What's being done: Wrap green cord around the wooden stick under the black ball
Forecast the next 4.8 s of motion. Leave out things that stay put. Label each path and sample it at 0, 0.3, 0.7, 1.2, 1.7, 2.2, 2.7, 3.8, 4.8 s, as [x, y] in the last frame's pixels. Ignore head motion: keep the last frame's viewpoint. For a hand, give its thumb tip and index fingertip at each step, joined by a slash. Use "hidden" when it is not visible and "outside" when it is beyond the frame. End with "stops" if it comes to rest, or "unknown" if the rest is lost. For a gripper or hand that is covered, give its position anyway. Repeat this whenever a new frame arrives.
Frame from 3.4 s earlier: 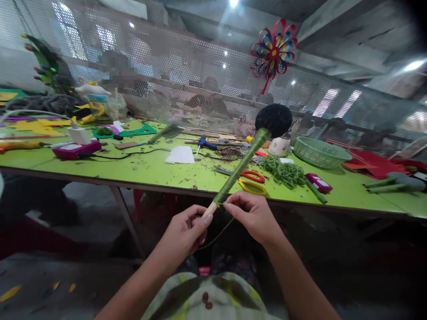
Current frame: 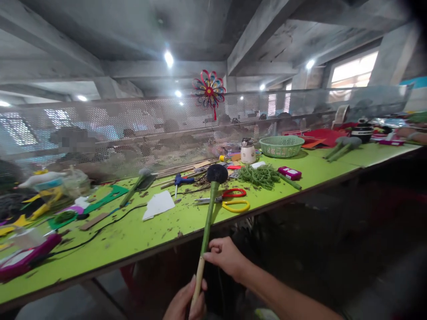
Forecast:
wooden stick with black ball and green wrapping: [208, 224] [207, 227] [206, 234] [204, 234] [204, 237] [203, 240] [205, 240] [208, 237] [209, 239]
green cord: hidden hidden [216, 293] [214, 293] [214, 300] [211, 309] stops
right hand: [204, 258]/[212, 260] [201, 258]/[209, 260] [199, 263]/[206, 265] [198, 266]/[204, 269] [196, 269]/[205, 272] [199, 267]/[205, 270] [200, 269]/[205, 273] stops

